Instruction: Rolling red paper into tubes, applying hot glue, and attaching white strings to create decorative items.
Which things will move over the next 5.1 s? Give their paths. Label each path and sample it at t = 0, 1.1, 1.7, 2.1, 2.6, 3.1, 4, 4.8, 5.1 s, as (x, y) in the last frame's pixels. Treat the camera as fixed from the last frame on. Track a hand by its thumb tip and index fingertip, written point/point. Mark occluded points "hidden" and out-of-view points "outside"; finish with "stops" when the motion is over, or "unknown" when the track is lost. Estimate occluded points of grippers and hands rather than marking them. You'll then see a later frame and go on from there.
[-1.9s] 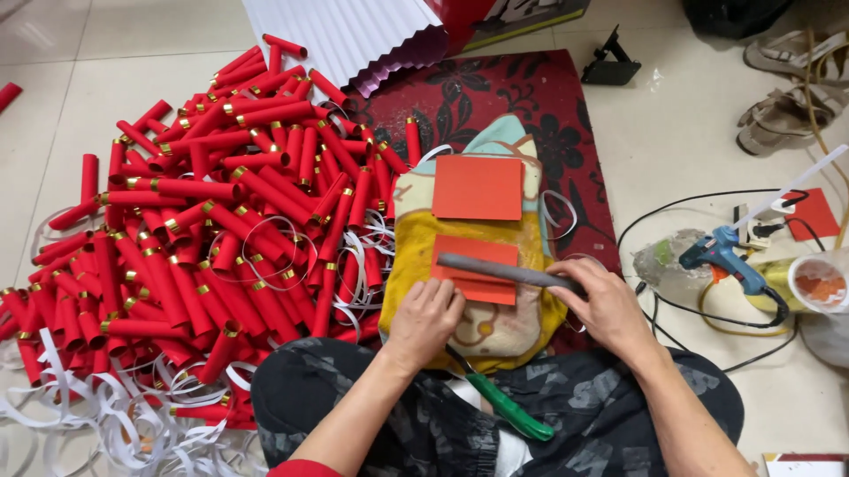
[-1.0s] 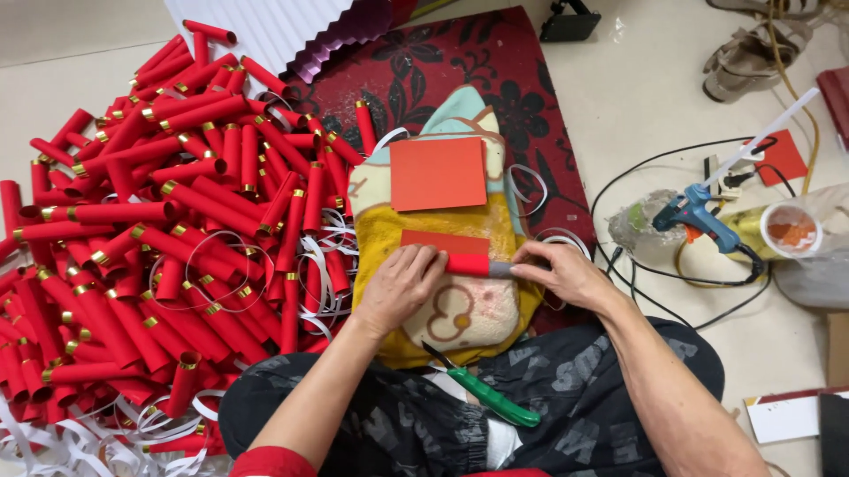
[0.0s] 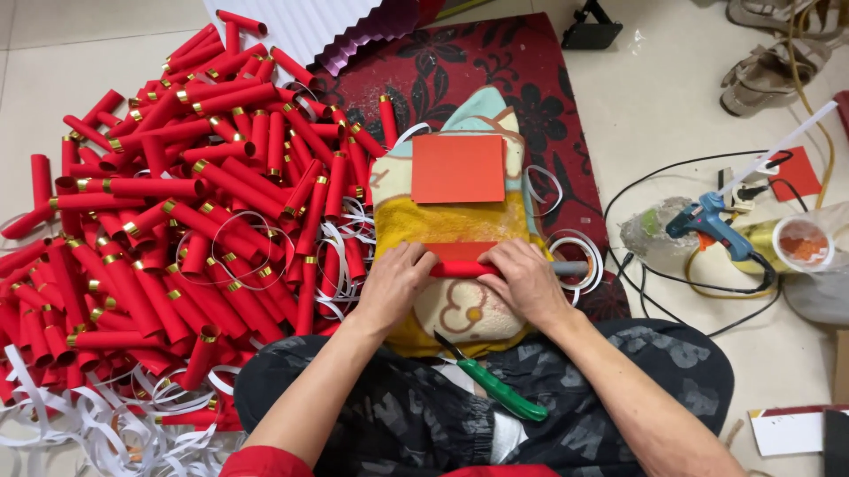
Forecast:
gray rolling rod: (511, 268) (505, 250) (494, 247) (487, 246) (504, 246) (504, 239) (628, 272) (439, 312) (443, 324)
red paper sheet: (456, 262) (451, 250) (445, 249) (448, 248) (453, 247) (455, 239) (574, 261) (444, 256) (452, 268)
blue hot glue gun: (710, 223) (705, 218) (469, 243) (495, 245) (634, 237) (688, 218) stops
gold tape strip with white backing: (576, 260) (576, 260) (576, 260) (576, 260) (576, 260) (576, 260) (576, 260) (561, 260) (503, 260)
left hand: (433, 280)/(426, 266) (465, 288)/(457, 251) (464, 294)/(453, 255) (464, 292)/(453, 252) (474, 290)/(459, 245) (474, 274)/(460, 229) (464, 274)/(449, 230) (442, 245)/(462, 244) (452, 251)/(476, 254)
right hand: (477, 277)/(480, 262) (710, 230)/(730, 223) (481, 262)/(475, 241) (506, 264)/(505, 240) (637, 263)/(643, 265) (587, 233)/(589, 215) (598, 274)/(590, 254) (544, 263)/(549, 260) (510, 259)/(506, 250)

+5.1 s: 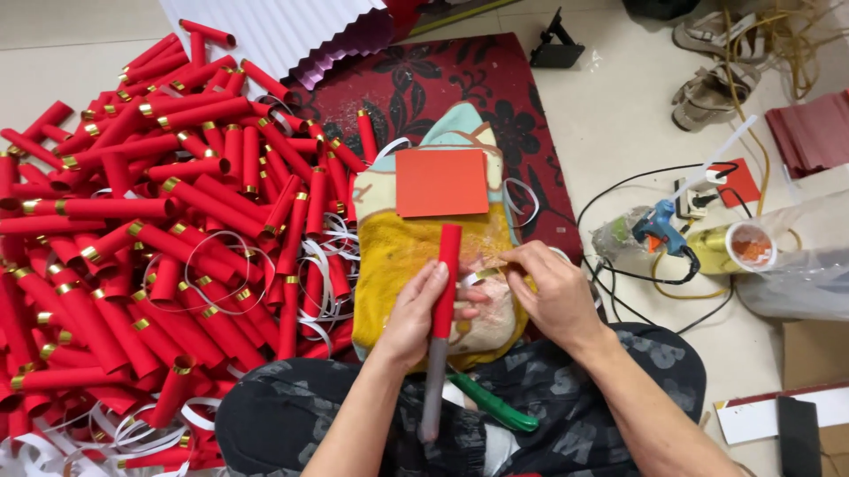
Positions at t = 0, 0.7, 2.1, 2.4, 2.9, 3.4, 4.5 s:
gray rolling rod: (439, 338) (424, 314) (412, 306) (412, 306) (426, 330) (439, 338) (433, 334)
red paper sheet: (446, 281) (432, 270) (421, 271) (421, 270) (434, 304) (445, 311) (437, 307)
gold tape strip with white backing: (494, 272) (469, 282) (460, 249) (461, 251) (482, 275) stops
left hand: (446, 264)/(469, 266) (436, 268)/(450, 255) (436, 257)/(440, 222) (427, 251)/(436, 227) (440, 277)/(447, 256) (443, 282)/(460, 274) (431, 271)/(445, 258)
right hand: (502, 271)/(498, 261) (472, 284)/(471, 282) (462, 249)/(457, 249) (459, 256)/(464, 257) (501, 274)/(510, 278) (486, 273)/(502, 278) (498, 279)/(507, 275)

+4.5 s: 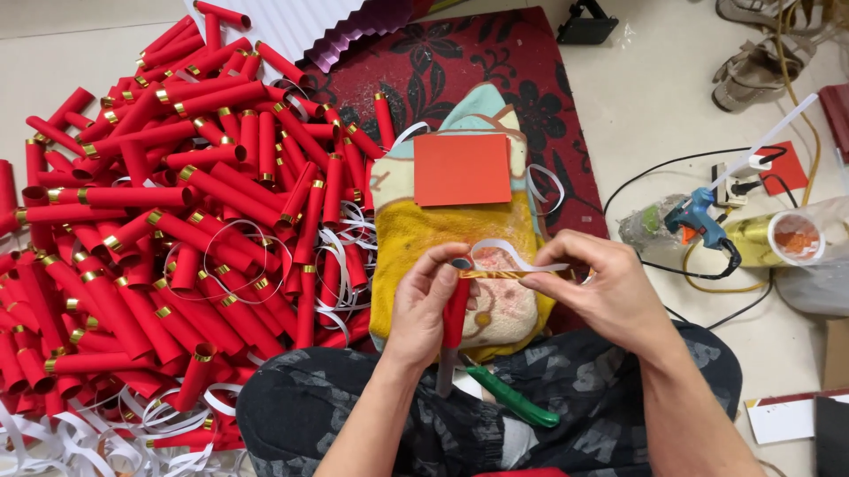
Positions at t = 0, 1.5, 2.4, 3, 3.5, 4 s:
gray rolling rod: (452, 331) (496, 301) (476, 315) (473, 315) (401, 337) (402, 349)
red paper sheet: (456, 303) (470, 276) (452, 293) (451, 296) (379, 282) (299, 293)
green-handled cutter: (507, 392) (507, 392) (493, 321) (480, 284) (484, 403) (505, 419)
gold tape strip with white backing: (501, 273) (461, 226) (441, 234) (436, 231) (500, 348) hidden
left hand: (450, 266)/(465, 252) (442, 248)/(460, 241) (425, 283)/(448, 256) (418, 281)/(440, 236) (359, 221)/(335, 180) (249, 251)/(233, 248)
right hand: (522, 277)/(531, 273) (460, 223)/(458, 212) (488, 333)/(470, 288) (475, 297)/(454, 266) (482, 416)/(478, 377) (481, 400)/(463, 356)

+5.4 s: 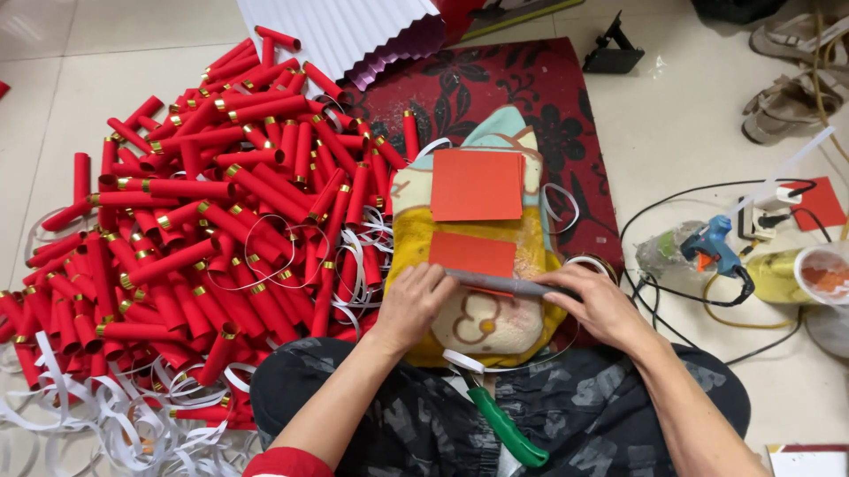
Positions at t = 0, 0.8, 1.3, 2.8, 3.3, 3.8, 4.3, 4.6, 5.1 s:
gray rolling rod: (511, 285) (528, 273) (520, 272) hidden hidden (518, 257) (521, 252) (520, 250) (590, 283)
red paper sheet: (471, 261) (474, 254) (472, 264) (462, 254) (465, 255) (471, 253) (472, 248) (471, 247) (545, 271)
blue hot glue gun: (714, 246) (714, 246) (714, 246) (497, 253) (521, 256) (570, 263) (716, 238) (707, 246) (707, 246)
left hand: (454, 284)/(448, 288) (463, 263)/(463, 259) (457, 277)/(450, 267) (474, 316)/(471, 264) (475, 322)/(471, 257) (481, 304)/(477, 257) (491, 284)/(479, 239) (492, 284)/(479, 238) (491, 290)/(443, 232)
right hand: (545, 295)/(534, 279) (494, 277)/(496, 264) (494, 276)/(493, 264) (512, 276)/(517, 259) (536, 278)/(537, 252) (589, 287)/(600, 273) (701, 256)/(724, 249) (500, 259)/(492, 243) (578, 288)/(569, 269)

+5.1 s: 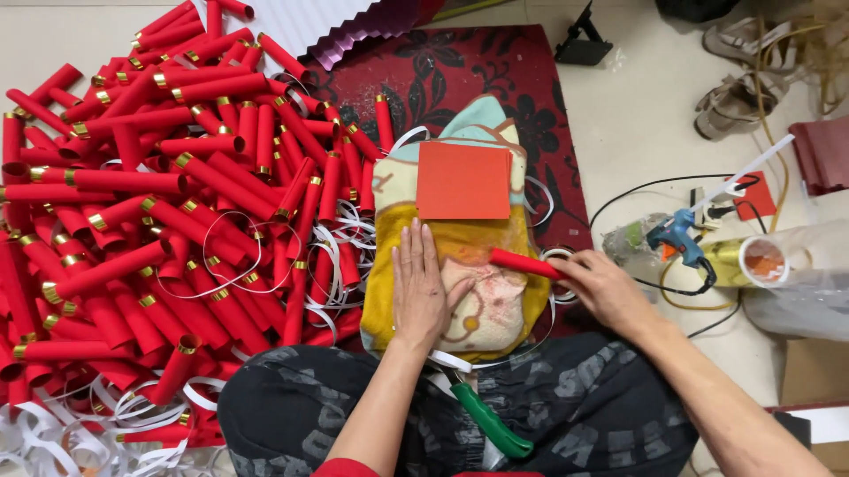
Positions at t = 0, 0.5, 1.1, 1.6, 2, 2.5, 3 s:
gray rolling rod: (573, 276) (415, 300) (372, 318) (464, 340) (461, 305) (409, 302) (405, 309)
red paper sheet: (529, 265) (386, 258) (370, 275) (513, 307) (489, 279) (402, 249) (385, 256)
green-handled cutter: (484, 416) (484, 416) (510, 400) (496, 371) (485, 348) (480, 352) (467, 355)
gold tape strip with white backing: (452, 360) (452, 360) (538, 348) (568, 330) (633, 267) (493, 276) (439, 263)
left hand: (477, 286)/(428, 228) (382, 247)/(402, 233) (383, 272)/(403, 268) (522, 347)/(517, 272) (498, 308)/(488, 253) (448, 264)/(448, 216) (443, 275)/(418, 210)
right hand: (562, 281)/(553, 262) (492, 331)/(485, 321) (552, 338)/(543, 342) (558, 299)/(567, 313) (707, 291)/(698, 300) (520, 300)/(503, 292) (449, 289)/(445, 272)

